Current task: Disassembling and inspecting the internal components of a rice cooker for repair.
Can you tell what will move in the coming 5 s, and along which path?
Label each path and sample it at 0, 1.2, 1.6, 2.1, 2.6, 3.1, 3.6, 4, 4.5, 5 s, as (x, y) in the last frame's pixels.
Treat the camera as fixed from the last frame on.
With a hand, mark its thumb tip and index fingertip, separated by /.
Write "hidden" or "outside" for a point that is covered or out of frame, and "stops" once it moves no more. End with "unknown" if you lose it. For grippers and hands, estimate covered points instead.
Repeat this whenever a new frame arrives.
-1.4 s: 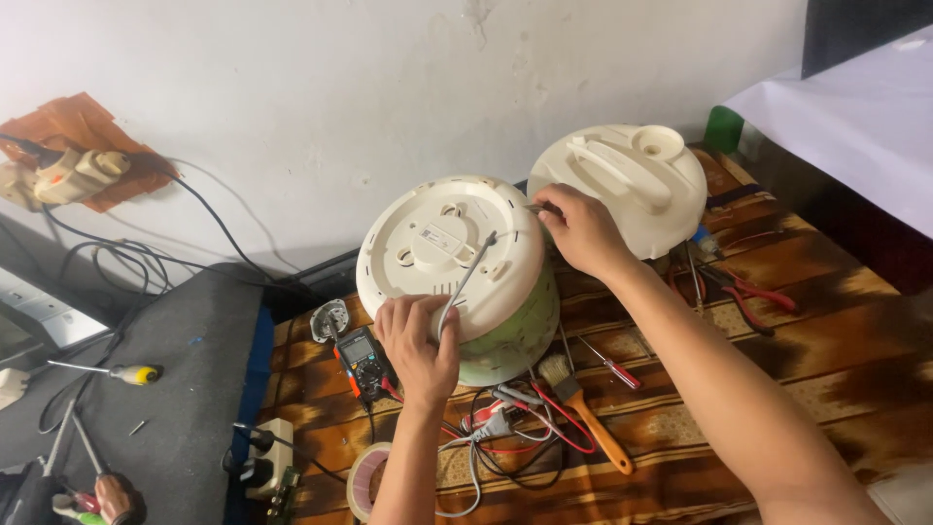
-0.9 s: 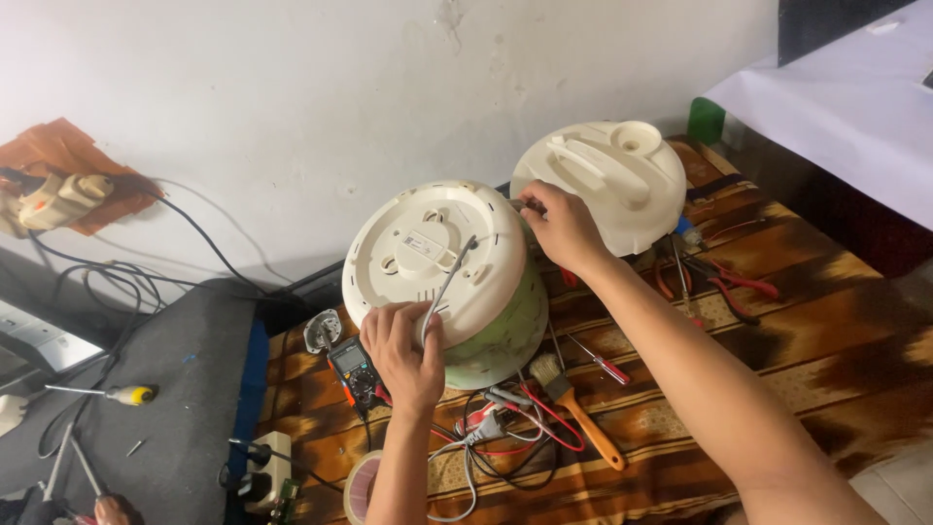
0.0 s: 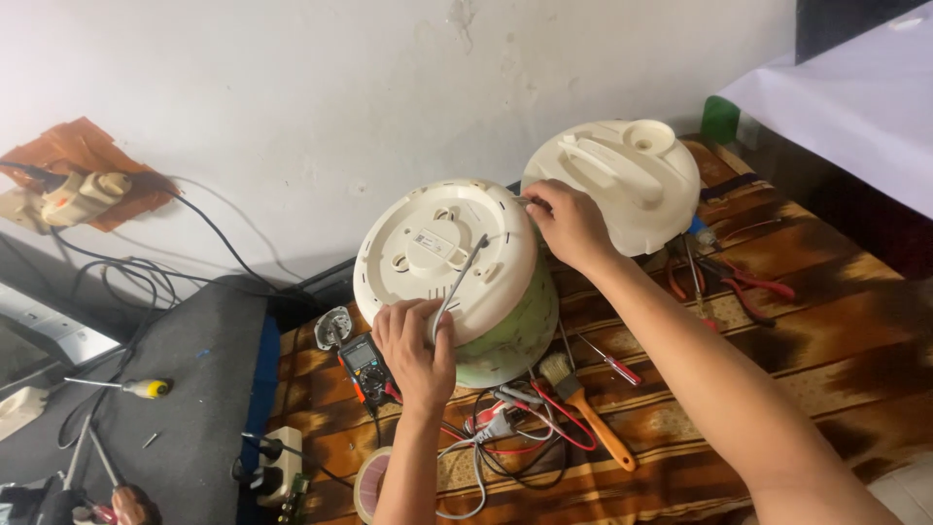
red utility knife: (531, 204) (601, 239) (600, 238) (598, 247) (528, 204) (531, 262) (579, 293) (585, 302) (588, 249) (544, 210)
left hand: (446, 313)/(442, 305) (449, 313)/(440, 304) (449, 313)/(440, 304) (450, 313)/(441, 302) (449, 313)/(440, 302) (449, 315)/(440, 302) (431, 309)/(438, 309) (415, 315)/(427, 314) stops
right hand: (529, 209)/(524, 197) (531, 220)/(519, 212) (530, 214)/(520, 205) (527, 229)/(515, 223) (527, 210)/(519, 198) (533, 259)/(519, 250) (558, 263)/(560, 254) (549, 253)/(542, 265) (543, 190)/(537, 194) (531, 211)/(528, 202)

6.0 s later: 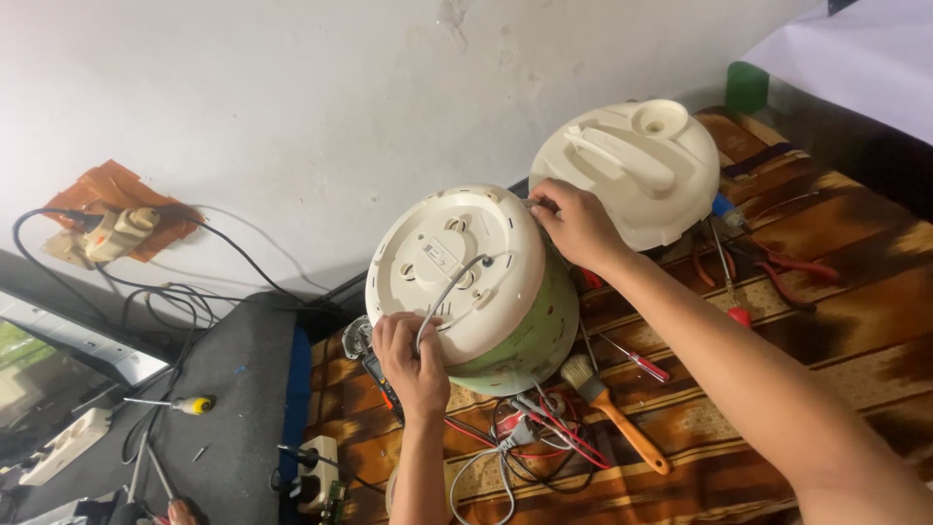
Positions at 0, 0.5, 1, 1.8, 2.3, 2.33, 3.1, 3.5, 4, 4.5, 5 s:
green and cream rice cooker: (472, 290) (472, 290) (470, 294) (471, 289) (473, 289) (473, 288) (464, 289) (458, 292) stops
red utility knife: (577, 257) (539, 206) (540, 211) (554, 234) (578, 261) (578, 263) (608, 215) (601, 210) (595, 196) (605, 205) (579, 177)
right hand: (534, 212)/(532, 204) (531, 209)/(529, 202) (535, 211)/(530, 203) (543, 230)/(537, 226) (543, 228)/(539, 219) (546, 233)/(541, 224) (521, 231)/(514, 232) (520, 208)/(513, 205) (514, 201)/(507, 200) (529, 236)/(526, 235) (504, 202)/(497, 203)

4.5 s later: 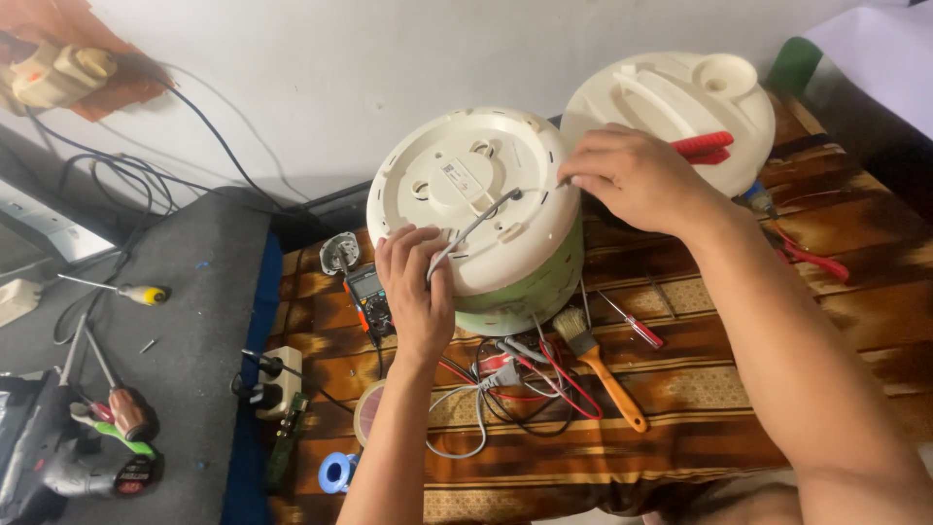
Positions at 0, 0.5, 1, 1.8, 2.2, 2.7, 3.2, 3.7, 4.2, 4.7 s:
green and cream rice cooker: (477, 220) (480, 217) (482, 219) (497, 221) (494, 219) (495, 221) (491, 223) stops
red utility knife: (671, 153) (643, 116) (659, 157) (664, 181) (649, 189) (579, 137) (663, 198) (652, 204) (617, 218) (565, 145)
right hand: (573, 173)/(569, 171) (550, 129)/(541, 128) (576, 129)/(567, 118) (580, 149)/(571, 138) (580, 148)/(574, 137) (577, 141)/(572, 130) (581, 170)/(573, 156) (580, 168)/(571, 157) (580, 152)/(576, 141) (571, 150)/(562, 140)

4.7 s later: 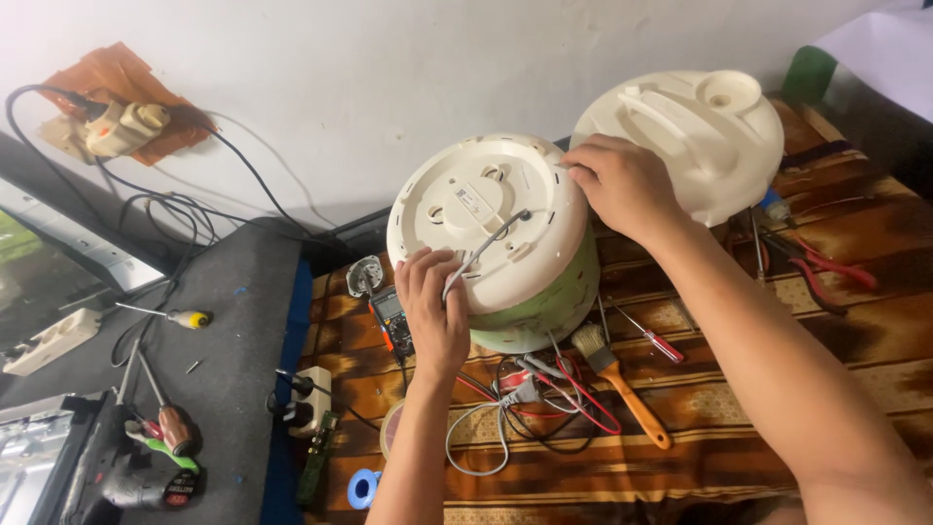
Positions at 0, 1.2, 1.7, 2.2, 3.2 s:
green and cream rice cooker: (494, 242) (501, 242) (493, 245) (476, 256) (467, 269)
red utility knife: (569, 168) hidden (673, 272) (672, 295) (668, 349)
paintbrush with orange handle: (621, 385) (621, 385) (621, 385) (621, 385) (613, 297)
right hand: (574, 172)/(565, 163) (569, 193)/(563, 194) (619, 241)/(613, 241) (610, 321)/(603, 314) (593, 300)/(575, 278)

